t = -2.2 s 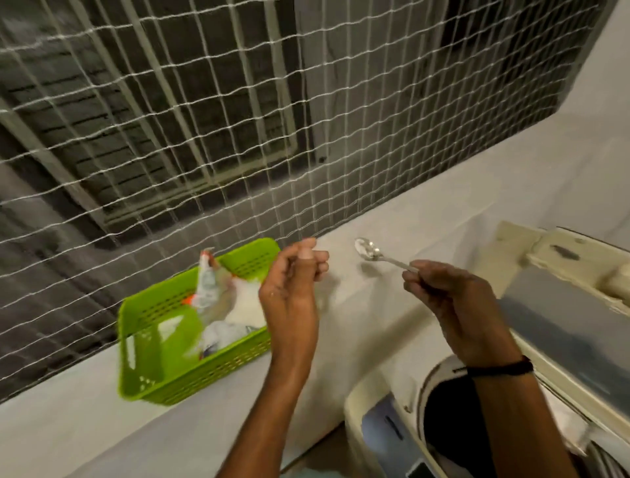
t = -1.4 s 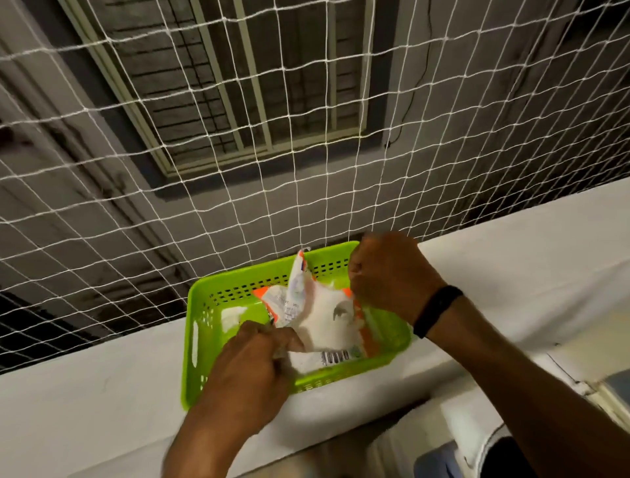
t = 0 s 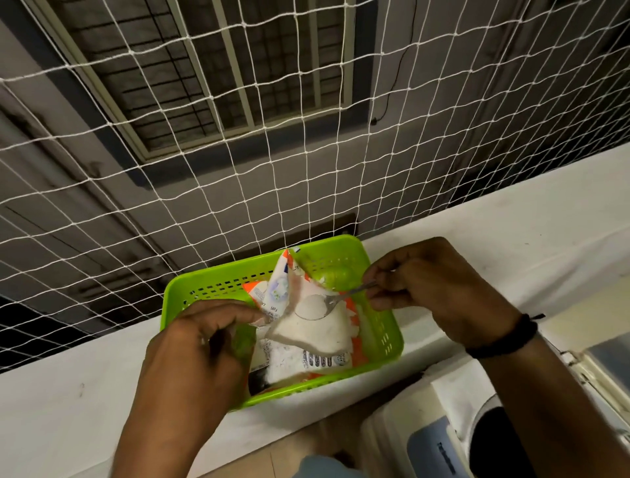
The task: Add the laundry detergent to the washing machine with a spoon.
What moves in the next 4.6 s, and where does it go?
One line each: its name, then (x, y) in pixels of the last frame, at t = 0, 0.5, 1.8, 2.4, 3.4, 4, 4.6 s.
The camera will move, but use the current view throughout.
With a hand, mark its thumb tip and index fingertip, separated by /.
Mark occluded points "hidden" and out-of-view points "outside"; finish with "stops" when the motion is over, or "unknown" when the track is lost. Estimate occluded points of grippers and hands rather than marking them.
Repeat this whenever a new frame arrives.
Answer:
metal spoon: (341, 297) (349, 291) outside outside outside (417, 319) (320, 330)
left hand: (234, 336)/(269, 323) (215, 312)/(252, 281) (594, 381)/(616, 371) (624, 425)/(599, 448) outside (323, 261)/(323, 241) (221, 281)/(268, 316)
right hand: (382, 281)/(370, 284) (389, 276)/(377, 278) outside outside outside (477, 344)/(461, 328) (332, 309)/(335, 317)

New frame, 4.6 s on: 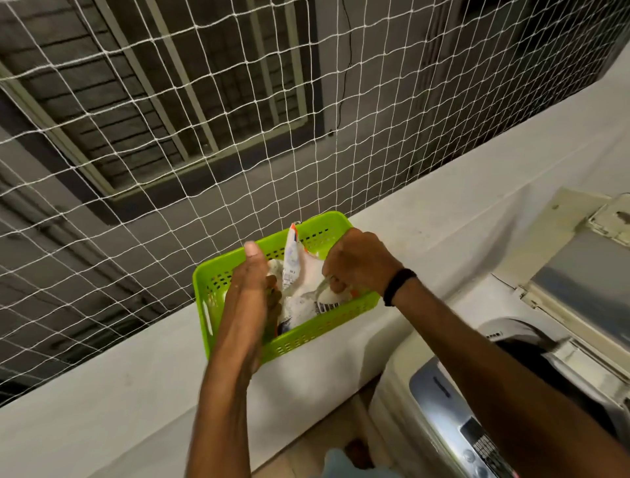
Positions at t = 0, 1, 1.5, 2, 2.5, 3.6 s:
metal spoon: (325, 285) (337, 261) (411, 261) (599, 339) outside (629, 383)
left hand: (255, 238)/(289, 265) (269, 239)/(227, 207) (368, 219)/(315, 177) (559, 272)/(526, 221) (584, 323)/(556, 320) (560, 328)/(554, 352)
right hand: (332, 265)/(334, 273) (371, 253)/(359, 254) (463, 268)/(446, 264) outside outside outside

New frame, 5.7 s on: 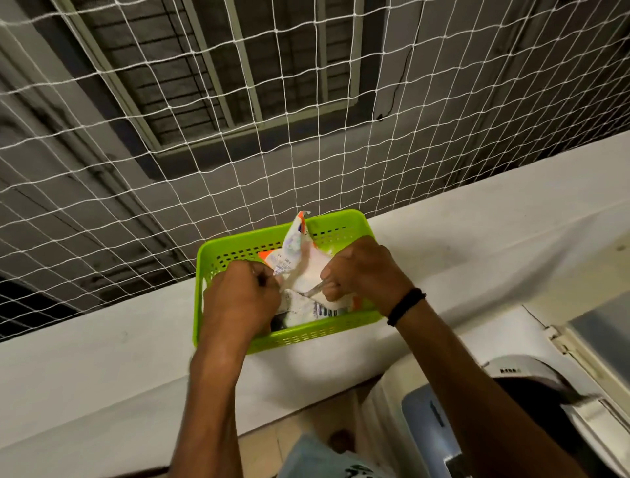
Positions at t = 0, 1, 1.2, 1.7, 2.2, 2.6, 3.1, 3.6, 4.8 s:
metal spoon: (315, 289) (369, 258) (404, 260) (597, 360) outside outside outside outside (380, 262)
left hand: (273, 275)/(273, 286) (286, 230)/(288, 203) (335, 201)/(338, 188) (558, 271)/(558, 282) (603, 372)/(595, 395) (592, 382)/(581, 412) (585, 369)/(577, 392) (566, 321)/(567, 330) (232, 184)/(261, 181)
right hand: (330, 274)/(327, 279) (414, 261)/(396, 256) (456, 274)/(434, 267) outside/(618, 380) outside outside outside outside (413, 256)/(399, 258)

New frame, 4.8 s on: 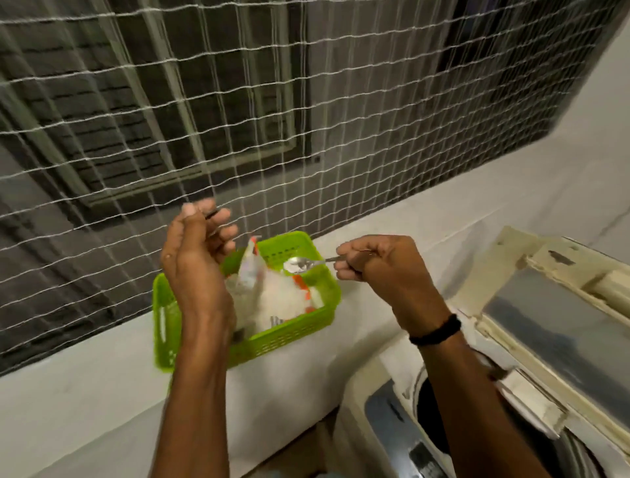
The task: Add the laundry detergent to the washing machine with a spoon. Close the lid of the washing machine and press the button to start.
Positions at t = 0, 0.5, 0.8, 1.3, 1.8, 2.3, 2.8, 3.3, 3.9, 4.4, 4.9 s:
metal spoon: (319, 261) (267, 295) (273, 297) hidden hidden hidden hidden hidden hidden hidden hidden
white detergent dispenser drawer: (532, 402) (532, 402) (532, 402) (532, 402) (532, 402) (532, 402) (533, 399) (531, 396) (534, 395) (536, 395) (541, 391)
left hand: (190, 207)/(214, 204) (160, 231)/(186, 227) (182, 227)/(206, 223) (327, 235)/(347, 241) (482, 365)/(484, 371) (519, 402)/(510, 406) (518, 395)/(511, 395) (522, 385)/(515, 387) (524, 386)/(518, 388) (527, 382)/(518, 385) (530, 383)/(526, 383)
right hand: (346, 257)/(334, 259) (289, 286)/(283, 283) (319, 265)/(301, 253) (428, 331)/(410, 313) (514, 412)/(517, 410) (551, 427)/(544, 435) (541, 418)/(542, 417) (547, 408)/(548, 417) (550, 407)/(549, 419) (549, 405)/(548, 414) (554, 404)/(555, 419)

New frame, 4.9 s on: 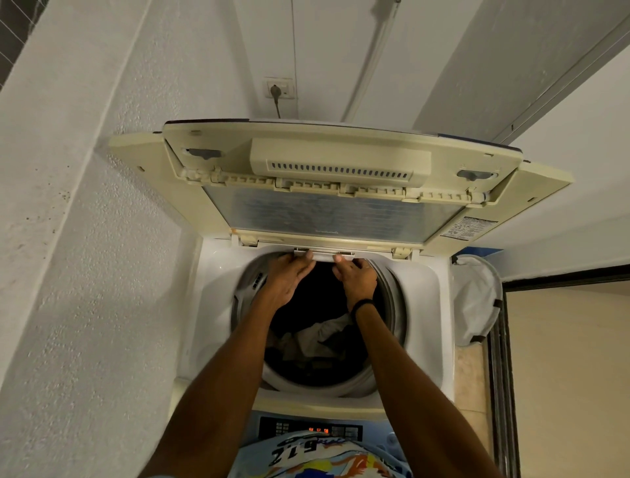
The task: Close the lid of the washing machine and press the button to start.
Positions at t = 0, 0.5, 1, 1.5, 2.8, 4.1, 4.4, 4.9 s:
folding washing machine lid with window: (335, 195) (335, 195) (335, 195) (335, 195) (318, 316) stops
left hand: (313, 255)/(312, 255) (311, 251)/(299, 260) (312, 246)/(295, 257) (283, 225)/(252, 208) (301, 440)/(275, 416) (310, 471)/(298, 390) (314, 477)/(302, 402) (304, 463)/(300, 403)
right hand: (336, 257)/(345, 261) (336, 254)/(375, 263) (336, 252)/(372, 260) (350, 250)/(385, 250) (315, 426)/(338, 409) (376, 457)/(364, 476) (374, 455)/(368, 476) (373, 443)/(366, 459)

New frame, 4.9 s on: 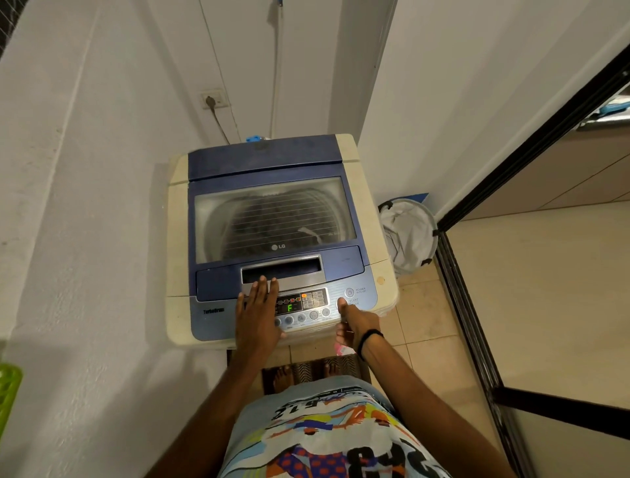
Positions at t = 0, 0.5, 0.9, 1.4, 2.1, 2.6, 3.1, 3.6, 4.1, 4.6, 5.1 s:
right hand: (338, 301)/(336, 318) (338, 301)/(338, 324) (325, 305)/(332, 324) (320, 309)/(335, 319) (320, 310)/(336, 319) (323, 312)/(334, 320) (323, 311)/(349, 318) (320, 309)/(347, 316) (324, 309)/(355, 316) (326, 312)/(350, 315) (341, 301)/(346, 314)

